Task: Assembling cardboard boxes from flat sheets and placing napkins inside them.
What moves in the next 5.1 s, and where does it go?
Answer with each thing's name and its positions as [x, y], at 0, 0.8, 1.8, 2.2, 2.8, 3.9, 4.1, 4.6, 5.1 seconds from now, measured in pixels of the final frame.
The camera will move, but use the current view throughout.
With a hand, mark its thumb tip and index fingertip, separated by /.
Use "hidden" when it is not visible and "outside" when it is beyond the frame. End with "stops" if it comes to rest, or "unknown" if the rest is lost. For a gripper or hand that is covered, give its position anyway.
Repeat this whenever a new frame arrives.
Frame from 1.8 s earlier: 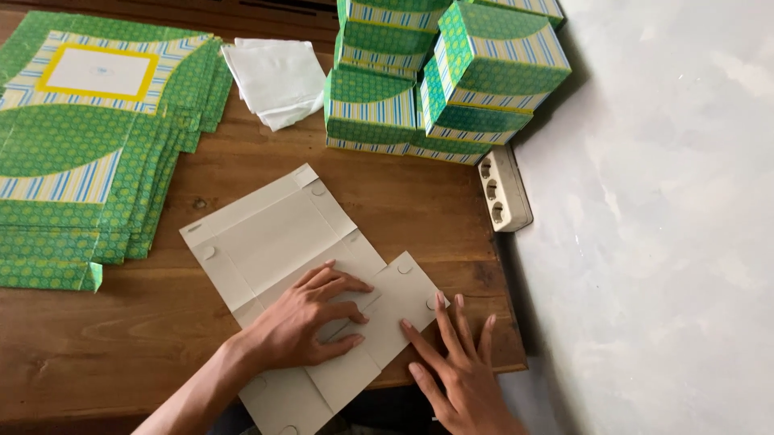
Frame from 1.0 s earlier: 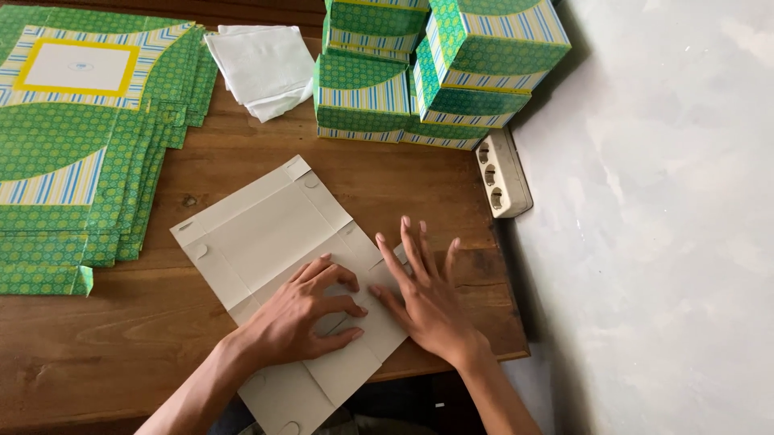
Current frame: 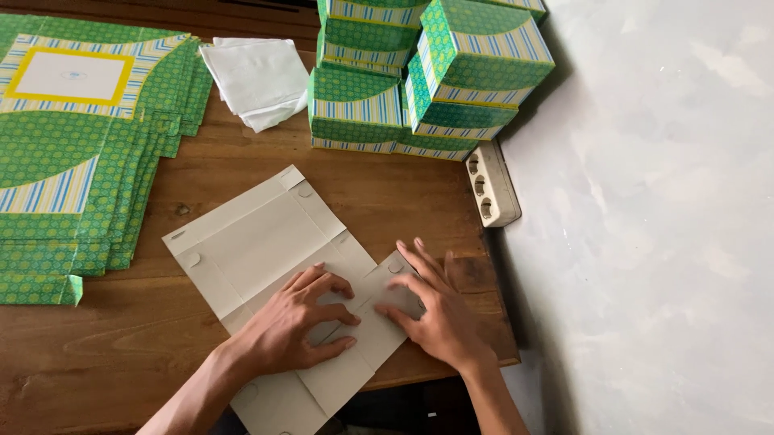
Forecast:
green patterned cardboard box blank with grey inside: [299, 301] [299, 300] [298, 299] [318, 300] [358, 284] [348, 277] stops
left hand: [355, 338]/[354, 326] [354, 341]/[352, 327] [356, 338]/[354, 326] [348, 359]/[352, 296] [310, 345]/[305, 286] [298, 294]/[291, 240] [302, 309]/[291, 254] [279, 372]/[262, 305] [287, 358]/[274, 292]
right hand: [378, 310]/[389, 296] [405, 343]/[398, 336] [370, 303]/[370, 269] [385, 359]/[375, 322] [337, 353]/[310, 320] [334, 345]/[308, 318] stops

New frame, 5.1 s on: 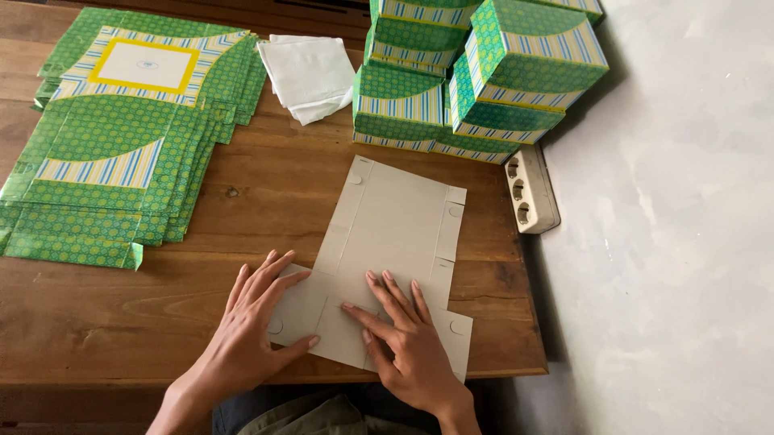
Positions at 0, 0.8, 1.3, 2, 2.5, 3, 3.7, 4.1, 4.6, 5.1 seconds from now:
green patterned cardboard box blank with grey inside: [385, 268] [384, 267] [383, 268] [385, 268] [378, 276] [371, 278] [365, 282] [375, 288] [375, 280] [395, 283]
left hand: [316, 340]/[309, 275] [316, 333]/[311, 279] [308, 346]/[297, 294] [327, 303]/[323, 257] [331, 338]/[334, 295] [321, 360]/[319, 313] [265, 390]/[285, 361] [275, 373]/[314, 381] [316, 373]/[326, 378] [357, 426]/[377, 410]
right hand: [363, 332]/[341, 304] [364, 331]/[342, 304] [364, 332]/[342, 304] [363, 332]/[342, 302] [404, 323]/[383, 311] [374, 372]/[399, 312] [471, 368]/[462, 358] [470, 345]/[455, 344] [487, 331]/[459, 310] [546, 335]/[537, 310]

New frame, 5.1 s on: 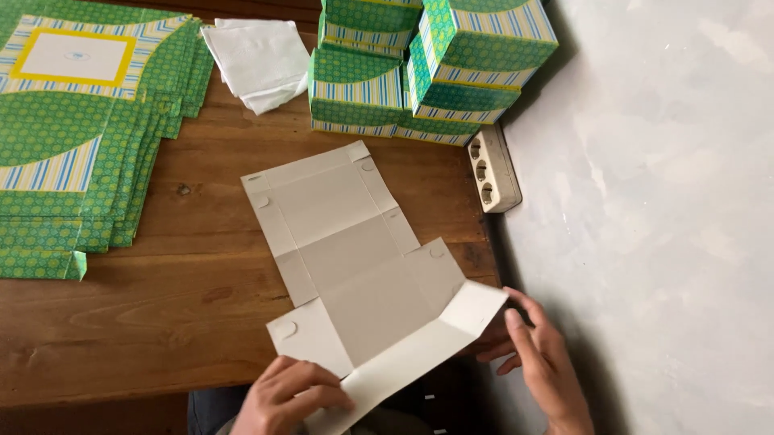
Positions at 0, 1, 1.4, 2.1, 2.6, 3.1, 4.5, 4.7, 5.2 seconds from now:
green patterned cardboard box blank with grey inside: [360, 274] [320, 283] [319, 279] [324, 273] [322, 284] [318, 282] [315, 259] stops
left hand: [323, 422]/[348, 403] [374, 402]/[379, 294] [378, 380]/[376, 301] [368, 286]/[366, 277] [342, 381]/[354, 383] [334, 384]/[353, 380] [386, 306]/[359, 321] [384, 313]/[346, 308] [395, 304]/[411, 295]
right hand: [511, 314]/[503, 290] [445, 238]/[450, 200] [463, 269]/[448, 264] [457, 281]/[438, 275] [460, 331]/[444, 323] [452, 329]/[446, 330] [405, 325]/[417, 315] [410, 322]/[409, 311] [414, 322]/[411, 329]

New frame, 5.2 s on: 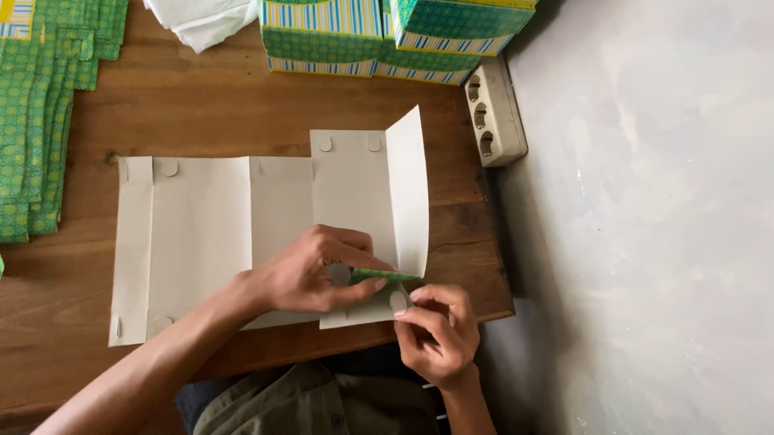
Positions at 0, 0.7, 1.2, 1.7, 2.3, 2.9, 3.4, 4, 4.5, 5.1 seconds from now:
green patterned cardboard box blank with grey inside: [281, 232] [285, 229] [285, 231] [287, 231] [287, 232] [284, 235] [277, 239] [273, 248] [269, 245] [257, 255]
left hand: [382, 288]/[400, 276] [381, 282]/[404, 272] [379, 286]/[403, 280] [378, 287]/[402, 274] [377, 289]/[400, 283] [402, 331]/[409, 291] [389, 308]/[398, 291] [382, 315]/[393, 308] [377, 319]/[375, 309] [317, 353]/[347, 324]
right hand: [405, 303]/[401, 313] [403, 288]/[405, 304] [405, 289]/[403, 304] [406, 289]/[405, 304] [409, 292]/[407, 305] [406, 293]/[415, 304] [399, 302]/[410, 300] [397, 306]/[405, 290] [391, 308]/[391, 305] [414, 219]/[432, 172]

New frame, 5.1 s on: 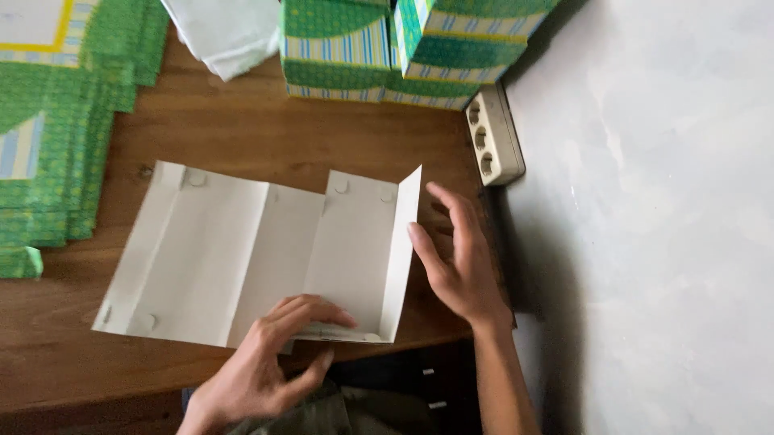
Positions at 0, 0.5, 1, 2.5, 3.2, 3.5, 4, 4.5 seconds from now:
green patterned cardboard box blank with grey inside: [272, 260] [266, 267] [281, 271] [334, 215] [318, 206] [321, 198] [309, 171] [302, 177]
left hand: [324, 354]/[352, 326] [260, 335]/[288, 283] [275, 250]/[288, 223] [174, 287]/[210, 256] [238, 243]/[226, 236] [243, 235]/[236, 233] [235, 234]/[246, 222] [227, 230]/[225, 226]
right hand: [416, 230]/[433, 188] [405, 273]/[381, 249] [366, 343]/[354, 300] [286, 299]/[301, 243] [267, 319]/[292, 230] [265, 304]/[282, 276] [267, 251]/[243, 248] [257, 259]/[241, 260]

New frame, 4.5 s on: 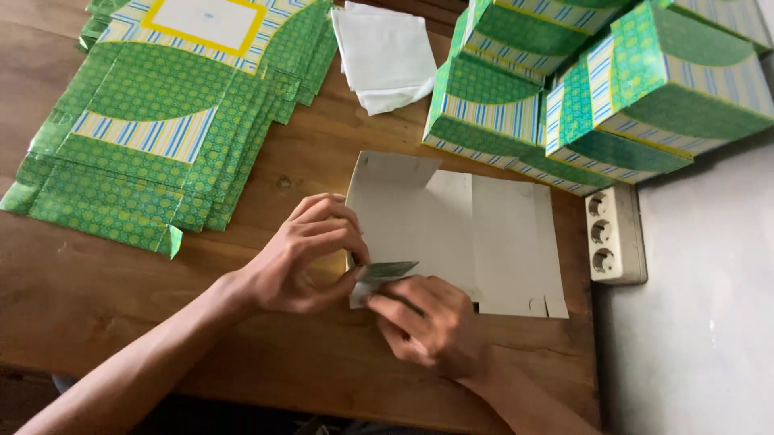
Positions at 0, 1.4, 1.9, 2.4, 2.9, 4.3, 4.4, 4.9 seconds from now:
green patterned cardboard box blank with grey inside: [450, 237] [458, 246] stops
left hand: [363, 268]/[364, 264] [373, 291]/[375, 288] [372, 289]/[372, 284] [372, 288]/[375, 287] [372, 288]/[373, 281] [377, 311]/[382, 293] [378, 310]/[383, 297] [379, 305]/[379, 304]
right hand: [379, 302]/[369, 301] [400, 300]/[398, 315] [394, 295]/[392, 309] [392, 296]/[390, 307] [394, 292]/[391, 305] [397, 302]/[399, 295] [398, 305]/[398, 298] [394, 301]/[395, 303]

